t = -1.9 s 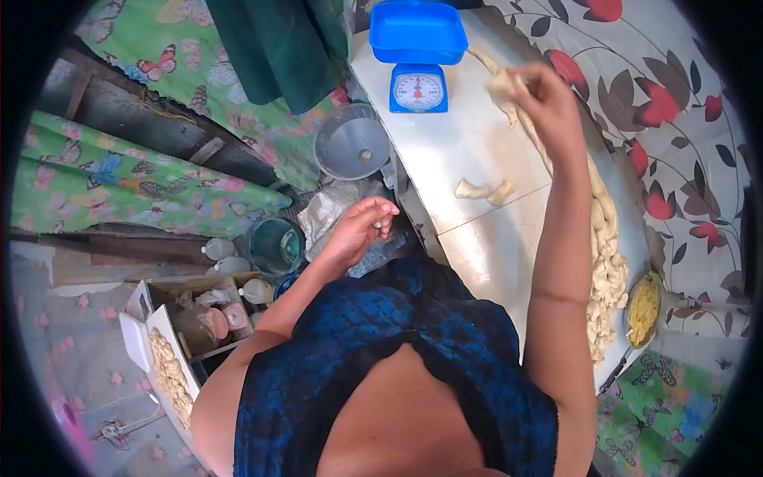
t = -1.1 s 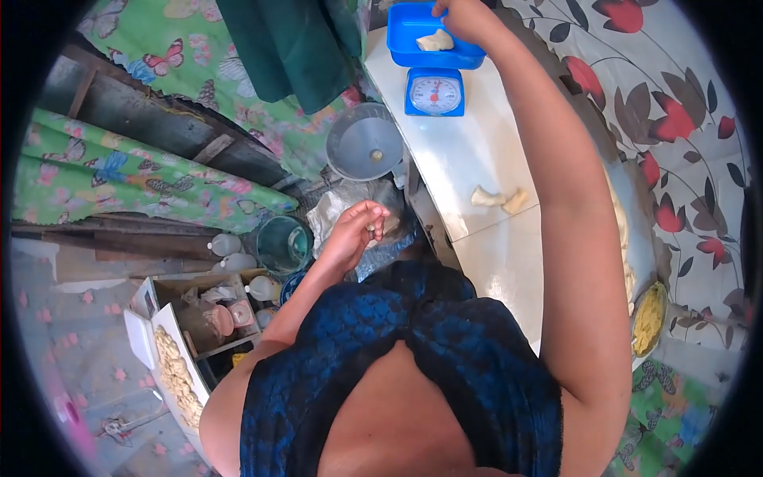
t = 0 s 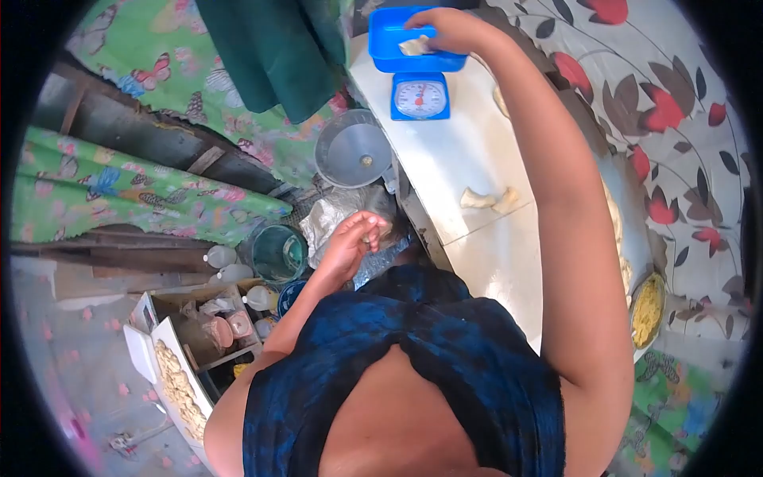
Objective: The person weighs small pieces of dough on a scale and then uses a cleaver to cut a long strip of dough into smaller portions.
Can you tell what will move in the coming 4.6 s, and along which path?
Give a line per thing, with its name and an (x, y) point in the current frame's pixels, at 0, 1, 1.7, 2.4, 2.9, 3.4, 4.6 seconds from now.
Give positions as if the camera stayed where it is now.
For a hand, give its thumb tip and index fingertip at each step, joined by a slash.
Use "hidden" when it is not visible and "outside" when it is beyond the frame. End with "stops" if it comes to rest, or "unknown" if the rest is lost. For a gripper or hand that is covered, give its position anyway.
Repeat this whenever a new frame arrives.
small elongated dough piece: (477, 199) (477, 199) (477, 199) (455, 172) (419, 38) stops
small tapered dough piece: (507, 199) (507, 199) (507, 199) (507, 199) (507, 199) (507, 199) (426, 225)
left hand: (373, 220)/(383, 226) (363, 216)/(372, 221) (388, 215)/(396, 222) (349, 223)/(358, 228) (350, 214)/(359, 219) (363, 216)/(370, 209) (420, 220)/(426, 217)
right hand: (431, 42)/(411, 26) (436, 22)/(434, 3) (504, 214)/(489, 189) (469, 176)/(470, 168) (420, 32)/(423, 27) (490, 79)/(489, 65) (435, 232)/(431, 214)

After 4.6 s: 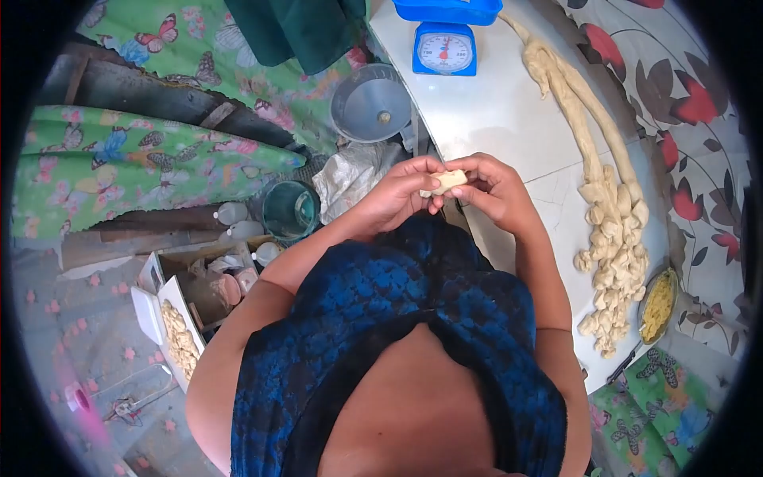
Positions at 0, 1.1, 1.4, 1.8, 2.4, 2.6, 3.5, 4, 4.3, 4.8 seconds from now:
small tapered dough piece: (446, 181) (431, 181) (426, 179) (418, 177) (414, 181) (413, 182) (373, 184) (388, 193) (390, 195) (396, 186)
left hand: (440, 176)/(447, 173) (428, 187)/(430, 180) (420, 172)/(420, 171) (419, 178)/(417, 169) (420, 187)/(428, 177) (419, 187)/(426, 179) (369, 165)/(384, 180) (389, 169)/(393, 186) (391, 173)/(395, 189) (399, 174)/(407, 157)
right hand: (456, 190)/(452, 170) (441, 191)/(437, 181) (437, 182)/(431, 167) (430, 186)/(425, 177) (429, 192)/(427, 184) (431, 190)/(428, 184) outside (600, 18)/(589, 2) (595, 25)/(586, 8) (407, 190)/(390, 167)

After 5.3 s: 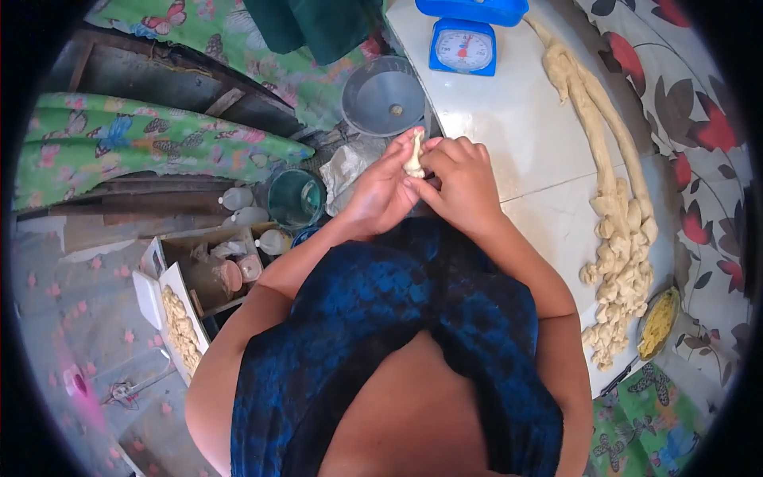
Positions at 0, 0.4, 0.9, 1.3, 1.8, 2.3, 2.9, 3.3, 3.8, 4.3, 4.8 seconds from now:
small tapered dough piece: (415, 160) (378, 156) (373, 174) (374, 174) (386, 180) (388, 178) (402, 167) (397, 164) (387, 175) (378, 173) (381, 172)
left hand: (400, 139)/(425, 132) (371, 149)/(381, 135) (366, 163)/(377, 155) (363, 155)/(377, 160) (378, 158)/(389, 167) (383, 162)/(395, 161) (398, 154)/(399, 147) (396, 161)/(397, 155) (390, 171)/(399, 164) (380, 165)/(387, 161) (382, 163)/(390, 160)
right hand: (419, 183)/(426, 167) (518, 45)/(509, 30) outside outside outside (531, 4)/outside (410, 172)/(406, 154) (468, 79)/(463, 70) outside outside outside

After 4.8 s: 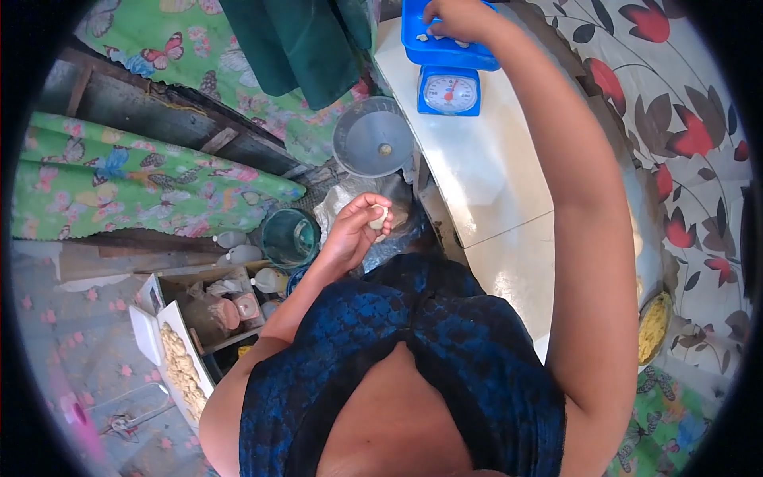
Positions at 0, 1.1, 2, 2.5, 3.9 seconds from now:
small tapered dough piece: (378, 217) (368, 218) (370, 218) hidden (383, 202)
right hand: (438, 30)/(431, 21) (466, 15)/(456, 1) (473, 26)/(471, 22) (461, 37)/(465, 28) (486, 19)/(473, 1)

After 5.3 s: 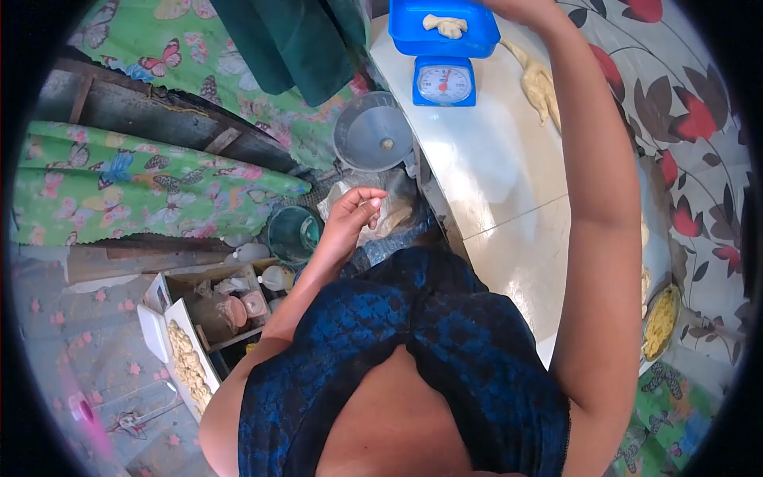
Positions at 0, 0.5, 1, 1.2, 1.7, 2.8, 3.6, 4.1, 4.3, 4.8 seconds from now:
small elongated dough piece: (445, 25) (436, 26) (524, 70) (539, 134) (571, 248) (534, 295) (583, 285) stops
left hand: (377, 200)/(385, 196) (366, 193)/(373, 191) (369, 192)/(377, 190) (380, 199)/(388, 197) (395, 229)/(403, 228) (381, 200)/(390, 201) (454, 229)/(460, 229) (536, 284)/(535, 289) (527, 286)/(532, 280) (508, 287)/(519, 263)
right hand: outside (446, 34)/(427, 14) (525, 72)/(528, 65) (543, 142)/(548, 128) (573, 256)/(581, 237) (539, 291)/(562, 278) (530, 298)/(547, 277) (649, 393)/(656, 396) (626, 351)/(631, 345) (607, 342)/(611, 333)

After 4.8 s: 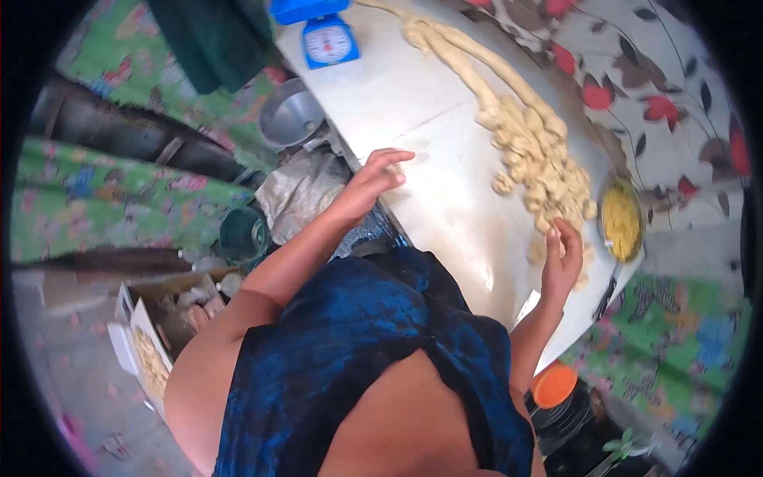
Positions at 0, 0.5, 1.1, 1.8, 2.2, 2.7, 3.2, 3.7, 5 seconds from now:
small tapered dough piece: hidden (365, 86) (376, 69) stops
long dough strip: (501, 68) (501, 68) (477, 54) (490, 14) (470, 35) (466, 146) (444, 171) (468, 157) (448, 179)
left hand: (399, 178)/(409, 158) (357, 85)/(360, 63) (352, 114)/(362, 102) (448, 39)/(446, 29) (420, 95)/(434, 78) (397, 132)/(419, 95) (394, 145)/(404, 111) (384, 123)/(395, 106) (375, 129)/(386, 115)
right hand: (551, 231)/(555, 223) (505, 174)/(507, 164) (517, 99)/(529, 92) (664, 76)/(649, 23) (675, 124)/(688, 78) (406, 150)/(412, 117) (463, 128)/(467, 131) (393, 135)/(403, 110) (512, 93)/(532, 92)

